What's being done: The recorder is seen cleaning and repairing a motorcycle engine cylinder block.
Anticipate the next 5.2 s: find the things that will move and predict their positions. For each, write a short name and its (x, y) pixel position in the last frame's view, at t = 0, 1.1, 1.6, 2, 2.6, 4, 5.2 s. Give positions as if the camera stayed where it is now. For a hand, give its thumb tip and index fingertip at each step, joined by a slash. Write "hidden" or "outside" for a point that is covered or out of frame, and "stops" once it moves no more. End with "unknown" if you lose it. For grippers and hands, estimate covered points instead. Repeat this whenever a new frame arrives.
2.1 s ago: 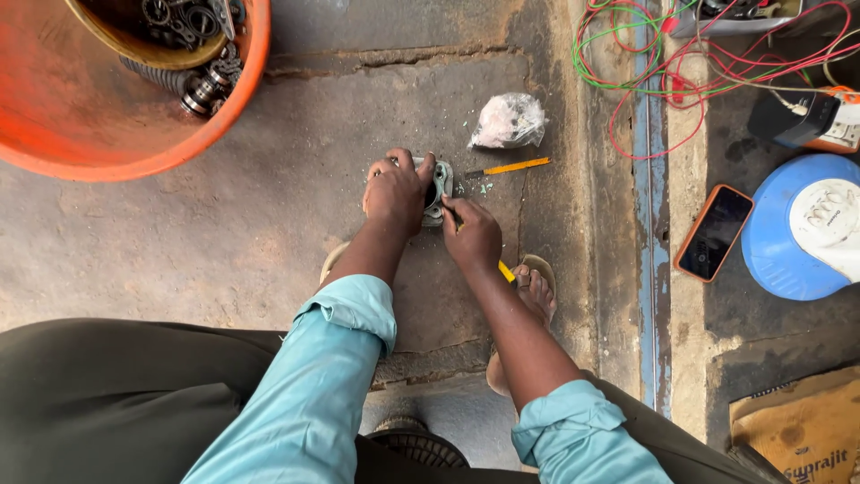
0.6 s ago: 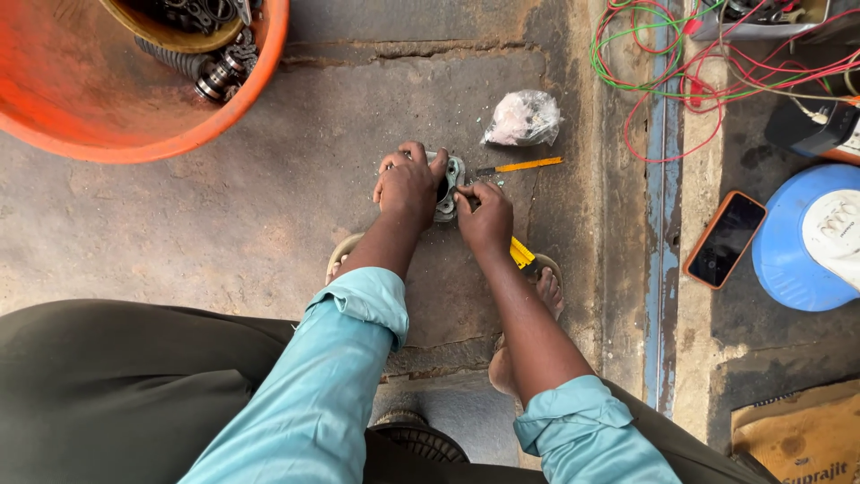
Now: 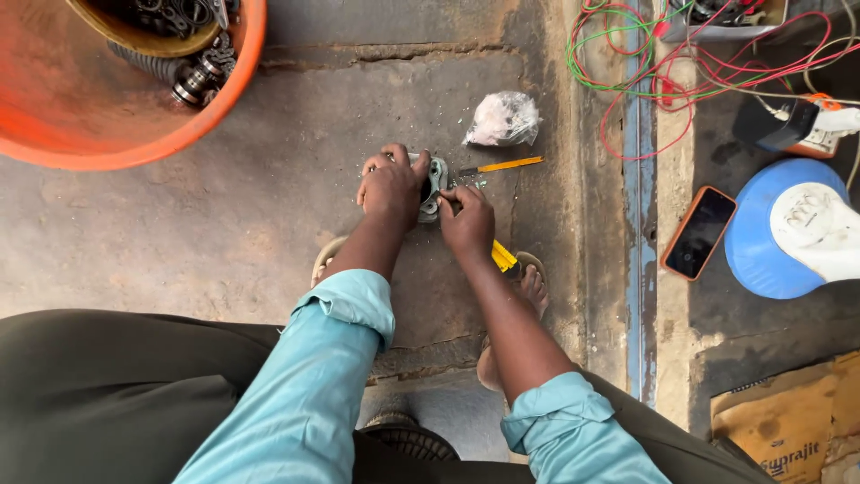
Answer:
yellow utility knife: (486, 242) (484, 242) (482, 241) (483, 238) (479, 247) (483, 229) (491, 216)
right hand: (440, 199)/(446, 195) (438, 200)/(444, 195) (437, 202)/(443, 198) (438, 200)/(443, 195) (436, 202)/(442, 200) (440, 184)/(445, 181) (442, 180)/(445, 175)

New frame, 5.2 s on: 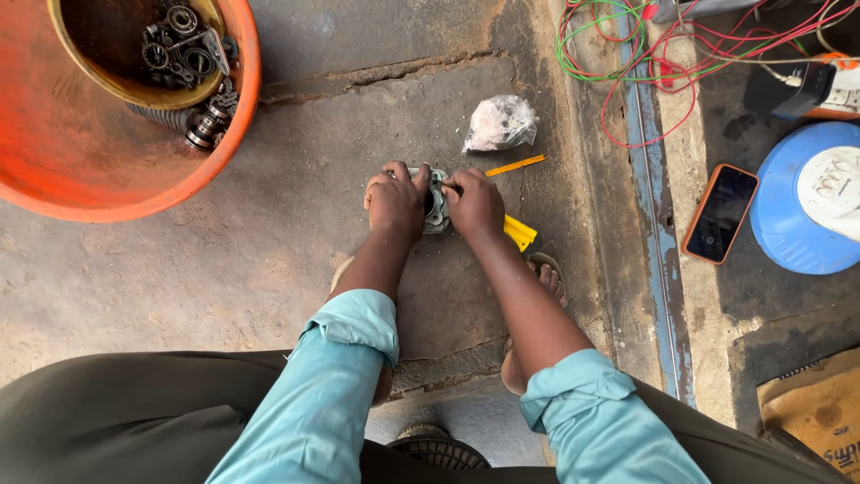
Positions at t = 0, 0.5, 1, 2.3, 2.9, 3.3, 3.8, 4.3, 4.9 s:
yellow utility knife: (500, 221) (501, 224) (501, 230) (494, 228) (489, 237) (481, 237) (495, 220) stops

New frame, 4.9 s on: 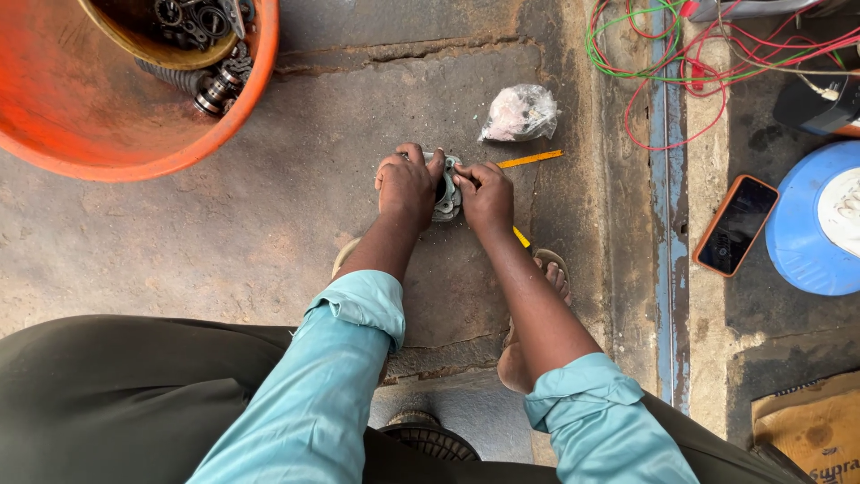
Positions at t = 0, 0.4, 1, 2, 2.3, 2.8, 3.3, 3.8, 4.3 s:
grey metal engine cylinder block: (434, 187) (434, 186) (433, 188) (436, 189) (437, 189) (439, 191) (441, 190) (422, 203) (422, 203)
yellow utility knife: (501, 215) (494, 216) (488, 217) (475, 234) (490, 230) (510, 210) (519, 213) (561, 196) (643, 128)
left hand: (418, 201)/(437, 146) (419, 203)/(436, 147) (418, 204)/(436, 148) (423, 196)/(409, 154) (426, 196)/(413, 154) (424, 199)/(420, 156) (425, 200)/(421, 156) (424, 147)/(424, 117) (297, 142)/(280, 89)
right hand: (456, 178)/(458, 169) (450, 172)/(458, 171) (460, 169)/(463, 164) (456, 173)/(465, 180) (461, 185)/(465, 174) (466, 177)/(470, 178) (479, 166)/(485, 168) (519, 160)/(527, 155) (589, 100)/(601, 94)

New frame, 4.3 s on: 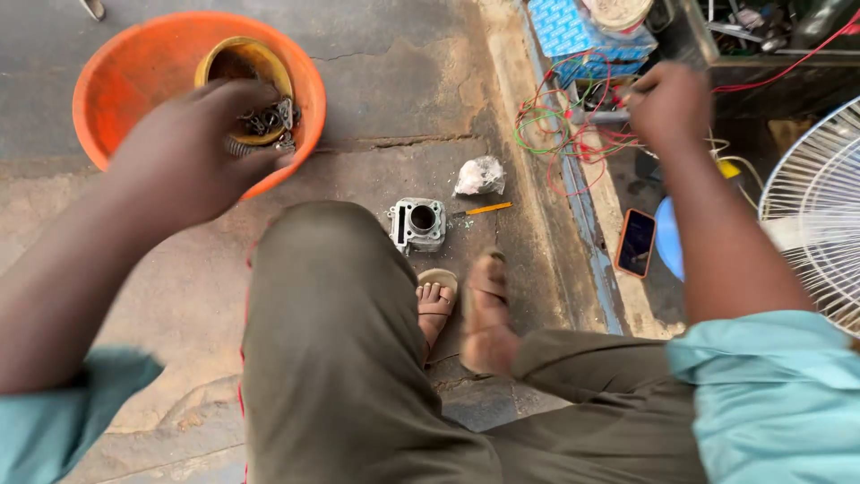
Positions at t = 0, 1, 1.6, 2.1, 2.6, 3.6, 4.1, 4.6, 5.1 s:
grey metal engine cylinder block: (418, 225) (418, 225) (432, 191) (436, 176) (441, 171) (444, 168) stops
yellow utility knife: (683, 134) (493, 232) (483, 228) (499, 219) (513, 212) (501, 205) (506, 203) (502, 200) (497, 190)
left hand: (280, 161)/(260, 95) (417, 251)/(398, 199) (443, 222)/(424, 147) (455, 157)/(411, 135) (423, 179)/(431, 125) (429, 176)/(430, 123) (441, 180)/(436, 132) (441, 127)/(411, 131) (426, 131)/(417, 129)
right hand: (623, 96)/(638, 91) (498, 189)/(502, 184) (457, 203)/(463, 177) (464, 194)/(470, 168) (471, 179)/(473, 148) (467, 175)/(471, 155) (471, 174)/(477, 151) (485, 167)/(491, 155) (471, 166)/(466, 142)

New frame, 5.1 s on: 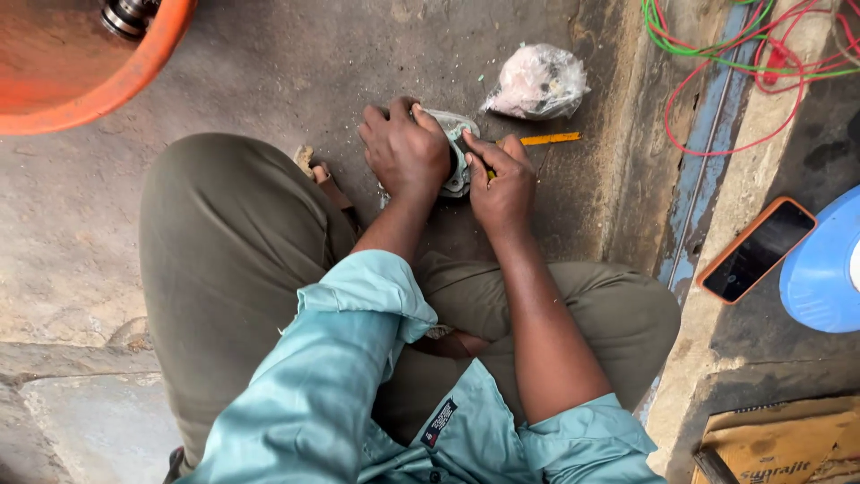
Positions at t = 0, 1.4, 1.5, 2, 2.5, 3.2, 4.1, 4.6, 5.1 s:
grey metal engine cylinder block: (443, 153) (445, 152) (443, 150) (438, 150) (434, 149) (438, 150) (441, 134) (449, 135) (451, 134)
yellow utility knife: (500, 188) (519, 204) (519, 204) (525, 202) (532, 189) (529, 201) stops
left hand: (419, 110)/(409, 106) (426, 107)/(413, 105) (423, 104)/(407, 101) (416, 165)/(420, 100) (427, 214)/(402, 101) (405, 171)/(408, 101) (404, 178)/(415, 80) (452, 192)/(424, 81) (457, 190)/(426, 79)
right hand: (471, 157)/(467, 129) (470, 161)/(476, 148) (471, 164)/(475, 151) (472, 164)/(478, 151) (476, 156)/(479, 143) (476, 166)/(482, 154) (486, 157)/(492, 143) (482, 159)/(483, 140) (487, 152)/(488, 139)

